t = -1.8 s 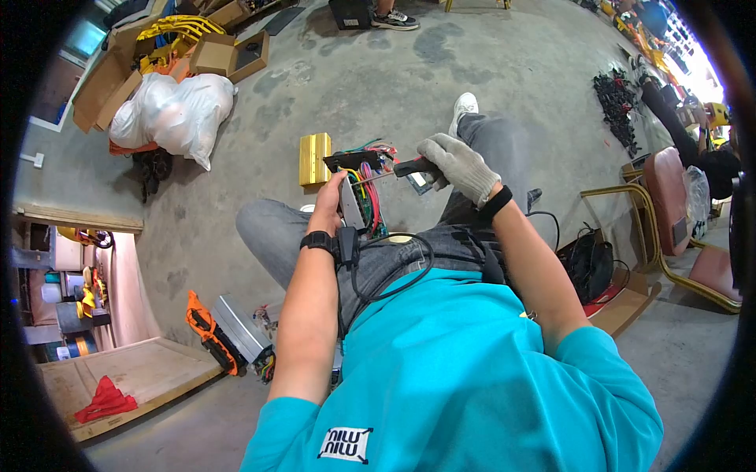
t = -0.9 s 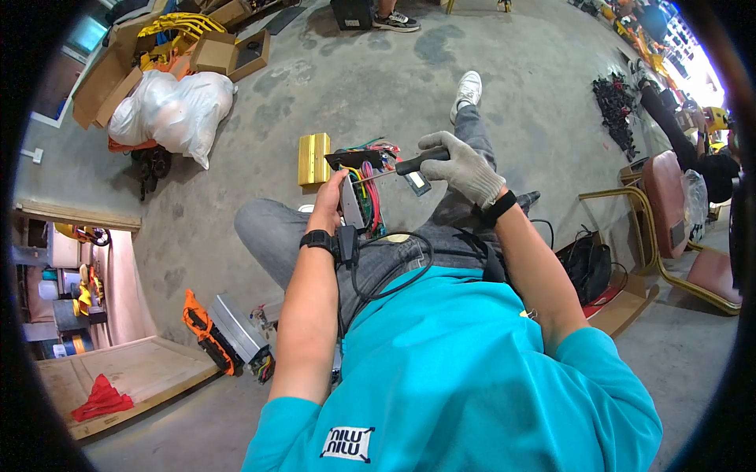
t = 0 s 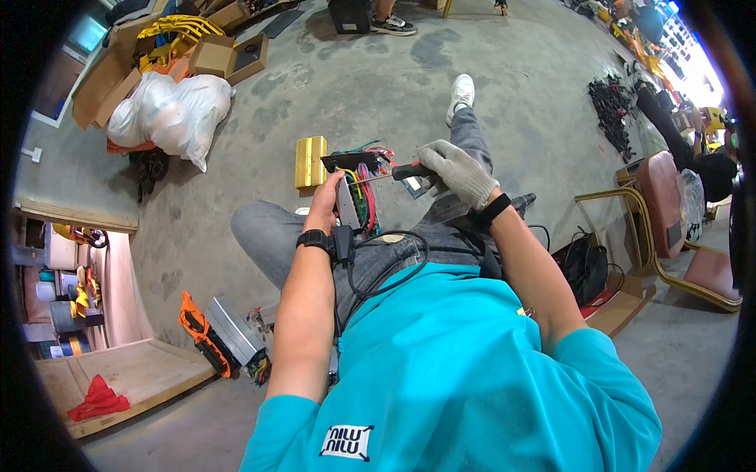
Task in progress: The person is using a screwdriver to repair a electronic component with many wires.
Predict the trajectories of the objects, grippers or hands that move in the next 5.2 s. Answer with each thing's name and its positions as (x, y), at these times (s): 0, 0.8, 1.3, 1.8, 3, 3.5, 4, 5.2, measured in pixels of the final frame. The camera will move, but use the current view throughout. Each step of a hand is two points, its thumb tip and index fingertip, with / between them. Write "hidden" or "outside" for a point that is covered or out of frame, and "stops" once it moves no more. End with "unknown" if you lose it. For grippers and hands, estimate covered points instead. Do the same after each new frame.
red and black screwdriver: (400, 172) (399, 168) (405, 159) (417, 154) (400, 158) (418, 153) (433, 157) (365, 122)
circuit board with colorful wires: (356, 196) (356, 195) (356, 192) (349, 187) (353, 188) (353, 188) (355, 190) (350, 181)
left hand: (338, 170)/(349, 175) (339, 169)/(349, 176) (337, 169)/(347, 176) (321, 158)/(343, 162) (330, 157)/(354, 161) (331, 161)/(354, 162) (332, 161)/(349, 164) (315, 162)/(331, 161)
right hand: (419, 163)/(419, 159) (421, 160)/(418, 150) (429, 156)/(427, 142) (440, 143)/(440, 134) (417, 150)/(424, 142) (434, 143)/(440, 138) (454, 139)/(453, 139) (349, 142)/(357, 140)

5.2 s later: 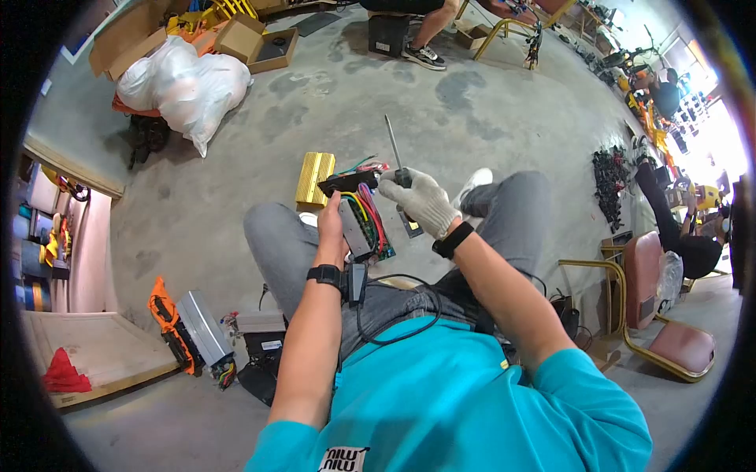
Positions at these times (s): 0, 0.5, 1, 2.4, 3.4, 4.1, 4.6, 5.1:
red and black screwdriver: (399, 169) (403, 196) (413, 191) (449, 178) (457, 155) (481, 184) (471, 214) (475, 215)
circuit board with colorful wires: (364, 217) (364, 218) (388, 198) (426, 176) (434, 149) (455, 174) (443, 201) (443, 206)
left hand: (334, 190)/(349, 193) (338, 193)/(351, 199) (322, 182)/(330, 191) (361, 226)/(353, 227) (368, 239)/(367, 245) (376, 244)/(382, 250) (372, 237)/(378, 240) (372, 237)/(376, 241)
right hand: (382, 186)/(385, 183) (382, 207)/(388, 210) (394, 204)/(391, 204) (427, 182)/(422, 172) (439, 153)/(429, 143) (458, 181)/(457, 175) (445, 213)/(443, 198) (445, 221)/(442, 205)

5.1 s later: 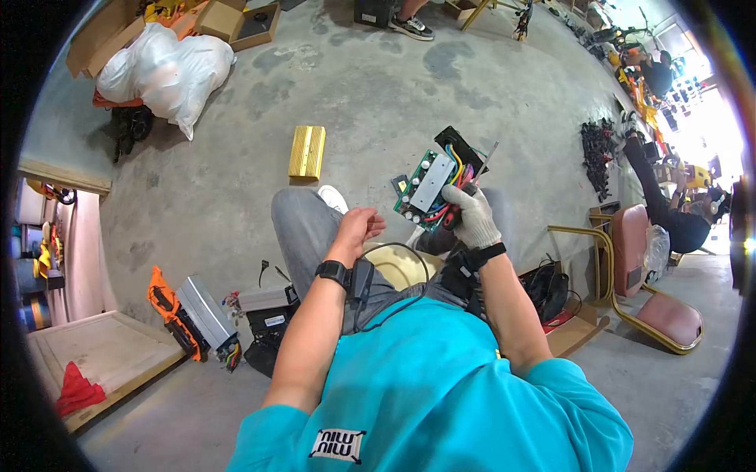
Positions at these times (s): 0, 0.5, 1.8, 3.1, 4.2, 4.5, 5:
red and black screwdriver: (471, 186) (482, 187) (418, 207) (418, 218) (453, 214) (456, 218) (451, 208)
circuit board with colorful wires: (441, 178) (452, 176) (399, 209) (401, 215) (395, 213) stops
left hand: (371, 208)/(375, 212) (374, 201)/(377, 205) (384, 192)/(389, 198) (393, 205)/(380, 205) (387, 196)/(389, 193) (388, 196)/(391, 193) (381, 183)/(388, 192)
right hand: (444, 192)/(440, 177) (455, 186)/(452, 174) (401, 221)/(406, 210) (401, 233)/(407, 225) (455, 230)/(449, 206) (461, 228)/(459, 206) (466, 214)/(458, 204)

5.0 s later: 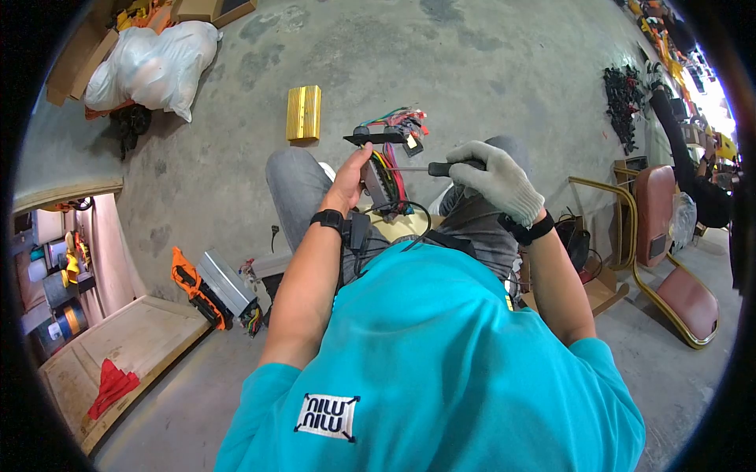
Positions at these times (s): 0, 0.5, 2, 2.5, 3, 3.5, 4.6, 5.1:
red and black screwdriver: (438, 169) (431, 167) (424, 167) (422, 168) (421, 171) (420, 169) (418, 165) (414, 163)
right hand: (454, 176)/(447, 163) (450, 167)/(449, 154) (438, 165)/(446, 158) (436, 165)/(444, 161) (435, 167)/(444, 164) (441, 160)/(444, 152) (433, 168)/(435, 145) (431, 161)/(432, 140)

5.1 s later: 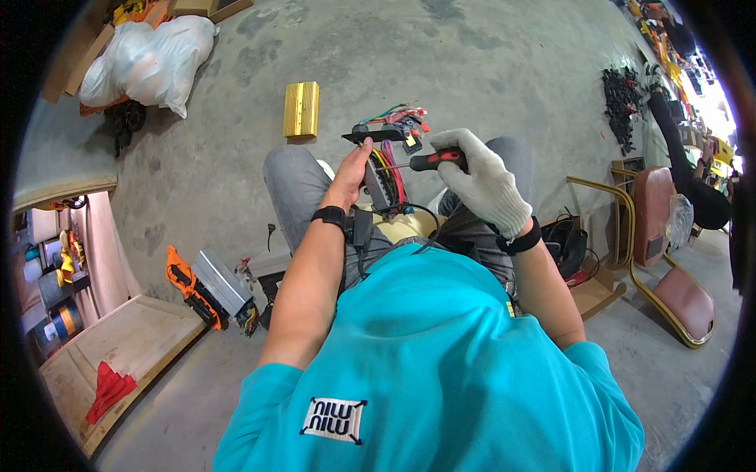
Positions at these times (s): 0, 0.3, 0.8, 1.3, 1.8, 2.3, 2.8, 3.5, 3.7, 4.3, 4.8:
right hand: (438, 161)/(439, 140) (443, 164)/(445, 146) (441, 167)/(444, 143) (446, 159)/(445, 140) (448, 160)/(449, 142) (447, 159)/(450, 143) (444, 163)/(445, 141) (450, 158)/(453, 140) (445, 157)/(447, 133) (451, 156)/(453, 134) (447, 163)/(449, 145)

